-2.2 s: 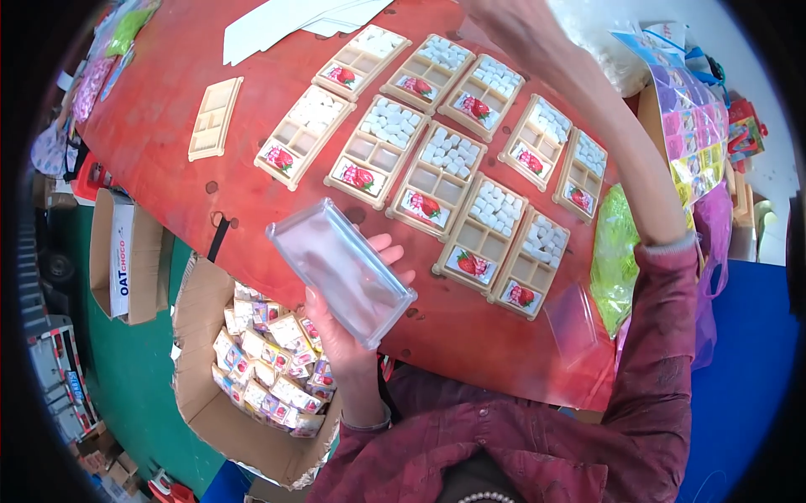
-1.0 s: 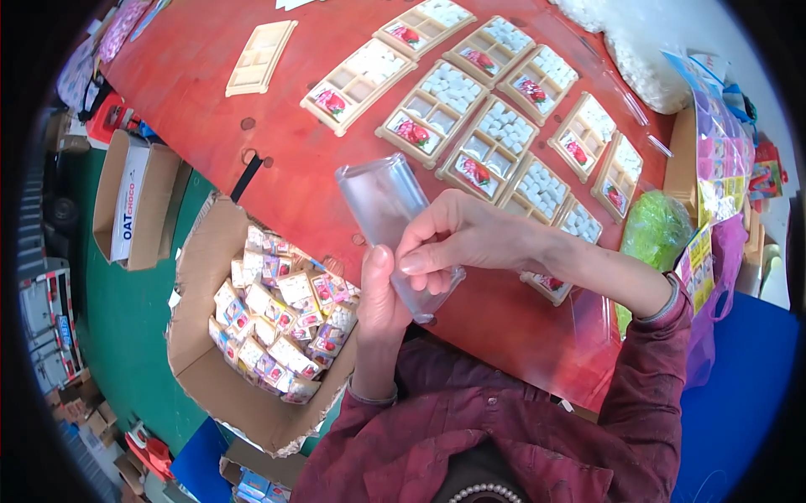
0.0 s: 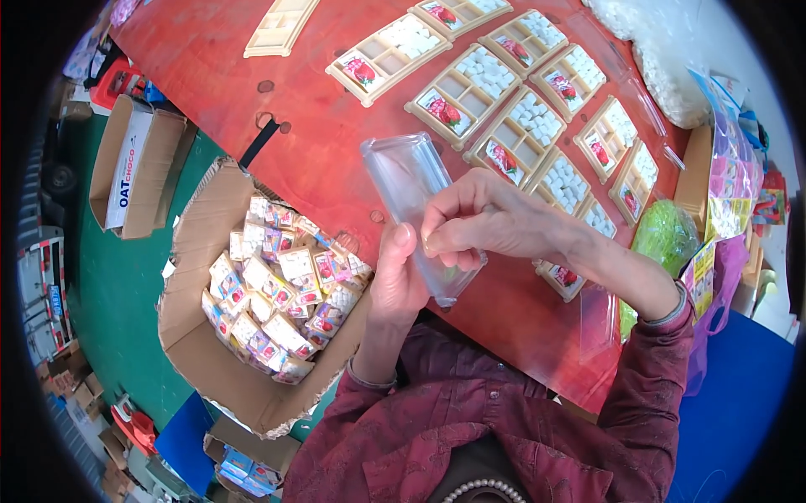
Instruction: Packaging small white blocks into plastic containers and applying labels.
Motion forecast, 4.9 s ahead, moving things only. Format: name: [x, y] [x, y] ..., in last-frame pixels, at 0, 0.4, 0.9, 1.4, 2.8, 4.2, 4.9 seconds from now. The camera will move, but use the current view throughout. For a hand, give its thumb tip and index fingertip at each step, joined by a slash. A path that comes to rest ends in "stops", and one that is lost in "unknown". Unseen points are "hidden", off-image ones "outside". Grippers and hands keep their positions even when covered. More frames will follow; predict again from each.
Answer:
stack of clear plastic lids: [419, 214] [413, 221] [417, 226] [375, 210] [359, 207] [361, 201] [304, 245]
clear plastic lid: hidden [416, 203] [419, 212] hidden outside hidden hidden
clear plastic lid: hidden hidden hidden hidden [367, 180] [302, 44] [302, 44]
clear plastic lid: hidden hidden hidden hidden hidden [366, 199] [308, 168]
left hand: [371, 220]/[442, 244] [405, 230]/[437, 201] [408, 233]/[433, 203] [332, 215]/[397, 166] [325, 218]/[377, 180] [323, 223]/[393, 197] [266, 272]/[287, 217]
right hand: [432, 245]/[440, 263] [414, 195]/[417, 208] [401, 201]/[402, 212] [468, 35]/[466, 40] [407, 231]/[410, 223] [368, 244]/[383, 241] [345, 195]/[358, 194]

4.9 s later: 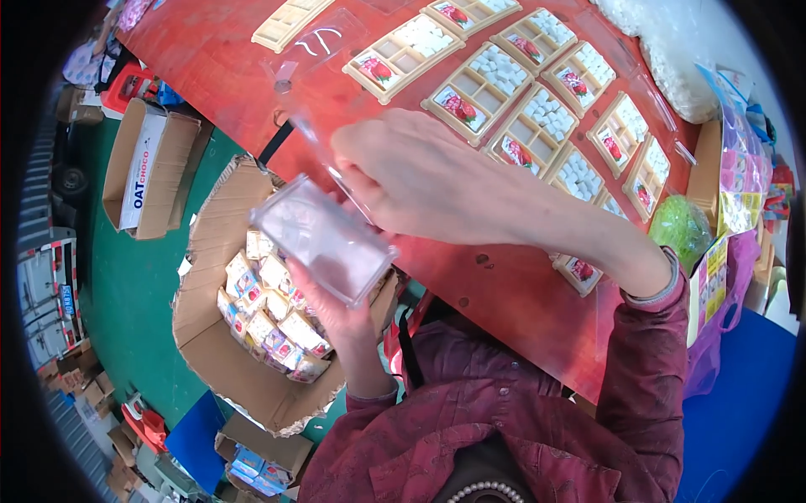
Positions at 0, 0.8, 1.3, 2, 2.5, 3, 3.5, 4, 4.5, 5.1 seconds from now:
stack of clear plastic lids: [324, 239] [305, 236] [293, 229] [317, 232] [333, 233] [359, 241] [378, 251] [330, 258] [335, 263] [334, 276]
clear plastic lid: [330, 161] [309, 142] [327, 128] stops
clear plastic lid: hidden hidden hidden hidden hidden hidden [392, 271] [440, 213] stops
left hand: [286, 264]/[307, 212] [268, 255]/[289, 214] [272, 251]/[297, 215] [294, 260]/[336, 206] [313, 275]/[339, 217] [350, 282]/[369, 218] [369, 278]/[389, 224] [295, 265]/[337, 220] [313, 279]/[329, 226] [318, 300]/[322, 240]
right hand: [367, 187]/[379, 186] [337, 190]/[334, 182] [318, 271]/[327, 261] [316, 302]/[327, 302] [373, 301]/[378, 304] [379, 317]/[398, 308] [416, 306]/[426, 305] [463, 266]/[463, 257] [464, 273]/[464, 258] [462, 255]/[462, 240]

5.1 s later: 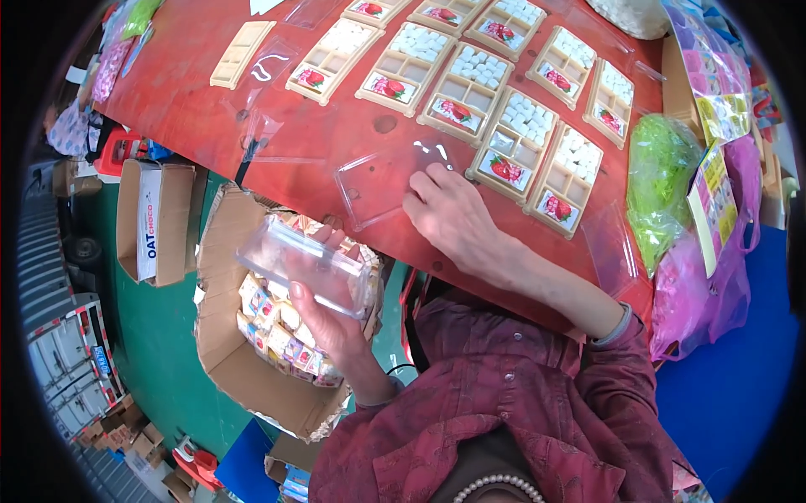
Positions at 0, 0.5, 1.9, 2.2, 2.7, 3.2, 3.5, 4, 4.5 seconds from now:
stack of clear plastic lids: [306, 264] [299, 267] [352, 248] [293, 275] [324, 262] [346, 258] [375, 257] [416, 259] [449, 253]
clear plastic lid: [393, 184] [382, 188] [379, 238] [387, 186] [400, 179] stops
clear plastic lid: hidden hidden hidden hidden hidden hidden hidden [423, 275] [441, 240]
left hand: [289, 285]/[295, 237] [286, 284]/[292, 237] [365, 270]/[357, 225] [254, 305]/[278, 243] [273, 332]/[320, 222] [285, 318]/[355, 212] [321, 298]/[370, 195] [386, 253]/[408, 197] [422, 250]/[426, 206]
right hand: [424, 222]/[419, 207] [413, 220]/[412, 211] [397, 281]/[402, 276] [424, 225]/[420, 217] [365, 336]/[366, 314] [392, 313]/[394, 309] [407, 296]/[414, 294] [440, 297]/[447, 300] [443, 269]/[448, 272]

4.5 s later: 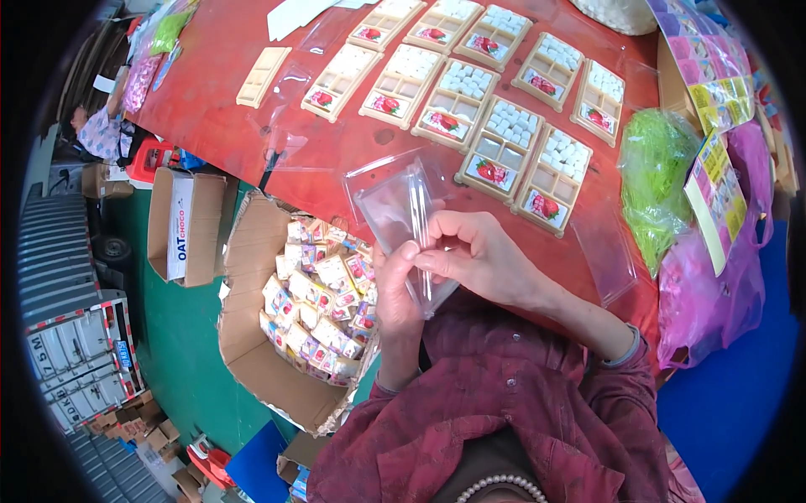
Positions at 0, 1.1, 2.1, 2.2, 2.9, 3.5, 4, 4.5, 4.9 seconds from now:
stack of clear plastic lids: [403, 233] [224, 124] [274, 58] [266, 60] [267, 51] [278, 52] stops
clear plastic lid: [421, 233] [496, 206] [545, 182] [544, 182] [603, 196] [626, 215] [633, 229] [555, 175] [556, 177]
left hand: [405, 243]/[417, 207] [219, 135]/[214, 132] [275, 57]/[263, 62] [276, 56]/[263, 62] [269, 55]/[258, 46] [554, 289]/[577, 261] [575, 299]/[594, 276] [527, 255]/[538, 234] [538, 237]/[542, 206]
right hand: [421, 258]/[428, 261] [538, 192]/[538, 192] [523, 192]/[520, 180] [522, 192]/[518, 179] [622, 192]/[622, 170] [653, 223]/[655, 202] [664, 241]/[664, 211] [579, 186]/[581, 160] [579, 189]/[590, 167]

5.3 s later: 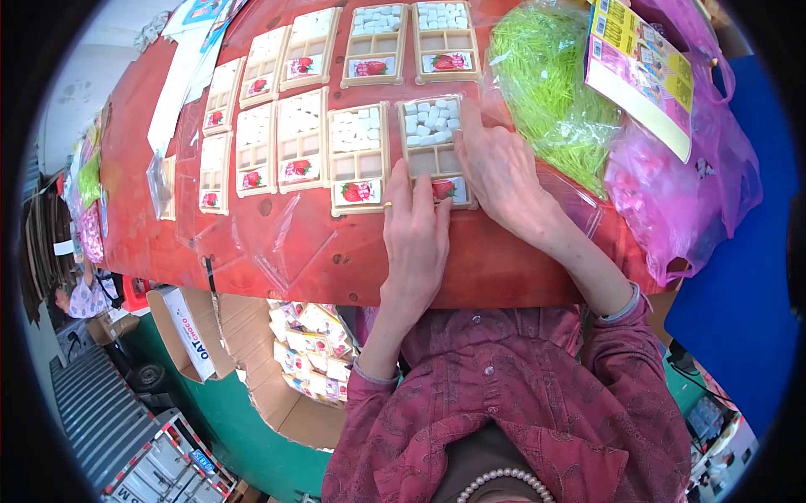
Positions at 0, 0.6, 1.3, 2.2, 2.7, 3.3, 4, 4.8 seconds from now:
clear plastic lid: [290, 245] [290, 245] [290, 245] [290, 245] [290, 245] [290, 245] [302, 245] [354, 137]
clear plastic lid: [435, 151] [436, 149] [438, 144] [452, 141] stops
clear plastic lid: [560, 211] [540, 196] [541, 187] [361, 159] [363, 157] [381, 143] [378, 145] [371, 150]
beige tray of white blocks with strawberry label: [435, 152] [436, 150] [438, 145] [452, 142] stops
beige tray of white blocks with strawberry label: [359, 158] [359, 158] [359, 158] [359, 158] [362, 159] [380, 145] [376, 148] [372, 151]
left hand: [443, 202]/[426, 174] [457, 196]/[437, 157] [456, 190]/[459, 153] [341, 200]/[331, 183] [339, 184]/[329, 167] [363, 175]/[363, 150] [309, 278]/[312, 268] [316, 170]/[298, 150]
right hand: [463, 136]/[471, 110] [529, 216]/[544, 196] [562, 231]/[565, 229] [389, 133]/[393, 118] [403, 164]/[401, 146] [409, 154]/[404, 127] [400, 186]/[396, 184] [379, 155]/[384, 144]

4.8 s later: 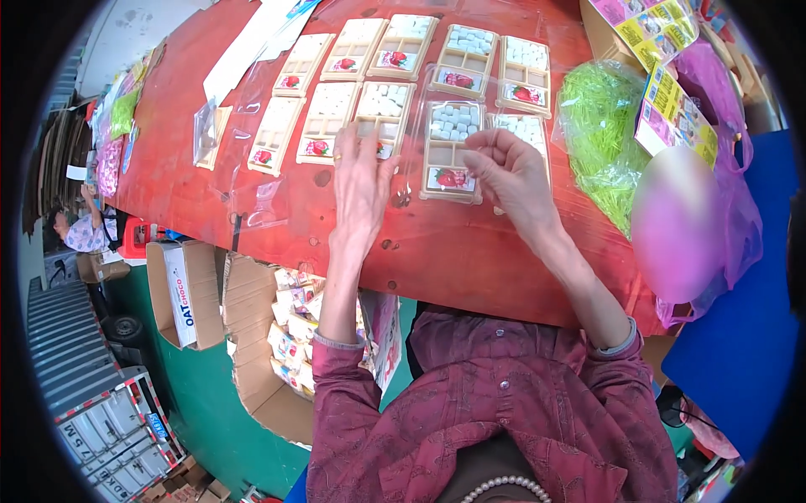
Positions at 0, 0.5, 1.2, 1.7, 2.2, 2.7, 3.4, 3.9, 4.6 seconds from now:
clear plastic lid: [262, 204] [262, 204] [262, 204] [262, 204] [262, 204] [264, 218] [305, 162] [333, 120] [341, 128]
clear plastic lid: [443, 132] [400, 152] [384, 152] [385, 150] [390, 151] [391, 156] stops
beige tray of white blocks with strawberry label: [380, 117] [381, 154] [385, 153] [386, 151] [391, 152] [391, 157] stops
left hand: [388, 156]/[375, 132] [379, 202]/[361, 172] [379, 199]/[360, 181] [389, 195]/[367, 170] [323, 211]/[309, 194] [279, 237]/[279, 232] [262, 145]/[270, 145] [314, 105]/[309, 100] [321, 121]/[323, 118]
right hand: [465, 154]/[467, 147] [412, 141]/[423, 125] [402, 152]/[414, 125] [400, 158]/[395, 131] [383, 158]/[377, 128] [383, 165]/[381, 133] [330, 162]/[332, 154] [343, 117]/[360, 110] [359, 131]/[348, 101]

